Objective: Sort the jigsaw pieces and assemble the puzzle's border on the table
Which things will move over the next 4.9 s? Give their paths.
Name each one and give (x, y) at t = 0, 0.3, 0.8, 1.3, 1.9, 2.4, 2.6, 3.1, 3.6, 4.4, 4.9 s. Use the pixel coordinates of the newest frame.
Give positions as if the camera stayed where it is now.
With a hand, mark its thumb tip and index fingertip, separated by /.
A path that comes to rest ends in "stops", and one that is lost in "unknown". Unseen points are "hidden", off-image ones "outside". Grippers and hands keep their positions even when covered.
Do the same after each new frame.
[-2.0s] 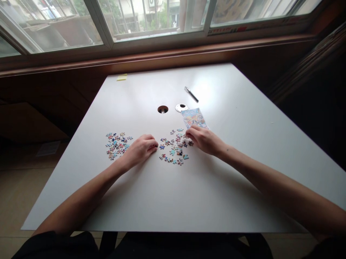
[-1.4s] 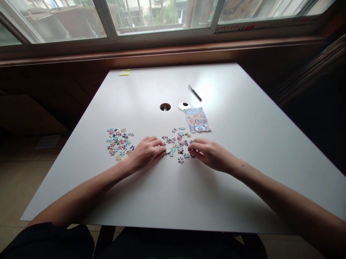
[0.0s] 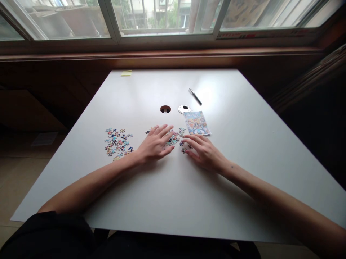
left hand: (173, 147)/(176, 132) (163, 156)/(167, 141) (164, 157)/(171, 140) (158, 156)/(161, 156) (158, 157)/(163, 148) (157, 156)/(163, 147) (157, 156)/(162, 146) (155, 151)/(159, 149) (156, 153)/(158, 153) (160, 179)/(155, 180) (158, 159)/(160, 160)
right hand: (188, 151)/(181, 142) (182, 149)/(176, 141) (177, 147)/(169, 139) (188, 139)/(185, 137) (181, 153)/(172, 145) (182, 153)/(177, 148) (185, 143)/(183, 142) (193, 136)/(193, 135) (195, 135)/(194, 133) (184, 126)/(185, 127) (188, 131)/(185, 128)

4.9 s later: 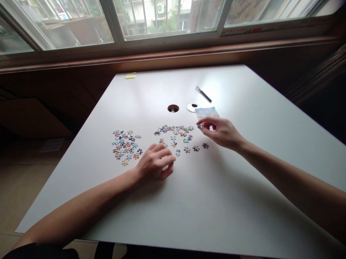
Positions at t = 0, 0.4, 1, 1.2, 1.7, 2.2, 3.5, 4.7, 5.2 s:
light blue edge jigsaw piece: (200, 127) (192, 164) (191, 165) (191, 165) (191, 165) (191, 165) (192, 161) stops
light blue edge jigsaw piece: hidden hidden hidden hidden (178, 138) hidden (188, 161) stops
left hand: (170, 162)/(173, 163) (170, 150)/(178, 141) (168, 141)/(172, 141) (168, 138)/(172, 136) (176, 143)/(180, 139) (191, 166)/(194, 166) (182, 171)/(190, 167) stops
right hand: (201, 129)/(198, 127) (193, 166)/(196, 165) (201, 153)/(200, 152) (202, 154)/(201, 152) (201, 152)/(200, 150) (200, 156)/(196, 155) (198, 163)/(193, 161) (197, 163)/(193, 160) (198, 163)/(195, 165)

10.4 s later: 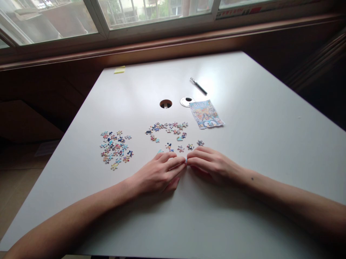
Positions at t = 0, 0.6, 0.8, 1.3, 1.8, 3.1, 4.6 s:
left hand: (179, 176)/(190, 164) (179, 176)/(189, 166) (179, 176)/(187, 169) (180, 176)/(189, 170) (180, 176)/(187, 170) (153, 144)/(152, 145) (151, 144)/(151, 144)

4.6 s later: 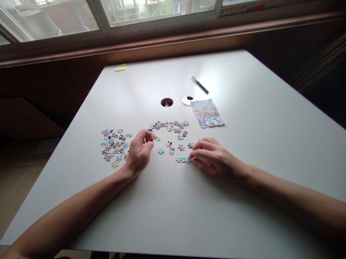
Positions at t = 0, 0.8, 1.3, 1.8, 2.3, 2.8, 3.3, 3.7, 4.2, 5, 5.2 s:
light blue edge jigsaw piece: hidden hidden hidden hidden hidden hidden (185, 120) (198, 138) (192, 147) (189, 156) (189, 156)
left hand: (152, 142)/(152, 142) (170, 156)/(176, 152) (165, 153)/(169, 154) (163, 151)/(168, 152) (188, 121)/(186, 121) (191, 119)/(192, 119) (182, 122)/(184, 120) (200, 138)/(196, 135) (180, 146)/(183, 144) (173, 169)/(181, 168) (175, 169)/(183, 166)
right hand: (197, 160)/(192, 160) (197, 159)/(193, 159) (198, 155)/(194, 154) (197, 151)/(189, 145) (201, 144)/(196, 137) (203, 143)/(200, 138) (203, 144)/(200, 139) (197, 149)/(201, 143) (199, 148)/(198, 148) (195, 156)/(195, 156) (194, 156)/(194, 157)

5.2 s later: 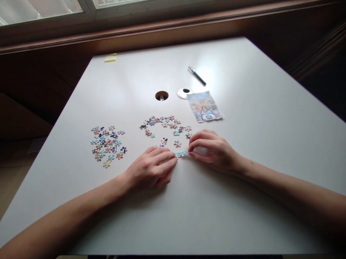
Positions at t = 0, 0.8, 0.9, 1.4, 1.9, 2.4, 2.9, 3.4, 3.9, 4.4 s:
turquoise jigsaw piece: (156, 149) (156, 149) (156, 149) (156, 149) (156, 149) (156, 149) (156, 149) (155, 148) (161, 159) (161, 158)
left hand: (170, 167)/(179, 164) (172, 169)/(180, 162) (172, 169)/(180, 162) (171, 168)/(180, 162) (171, 167)/(181, 162) (170, 168)/(182, 164) (155, 152)/(158, 146) (153, 151)/(155, 147) (153, 158)/(163, 159) (155, 161)/(160, 156)
right hand: (191, 152)/(191, 154) (191, 154)/(190, 155) (191, 154)/(190, 155) (191, 156)/(185, 156) (196, 155)/(184, 155) (197, 155)/(182, 157) (198, 155)/(187, 155) (197, 154)/(189, 155) (197, 154)/(189, 154) (195, 156)/(186, 154)

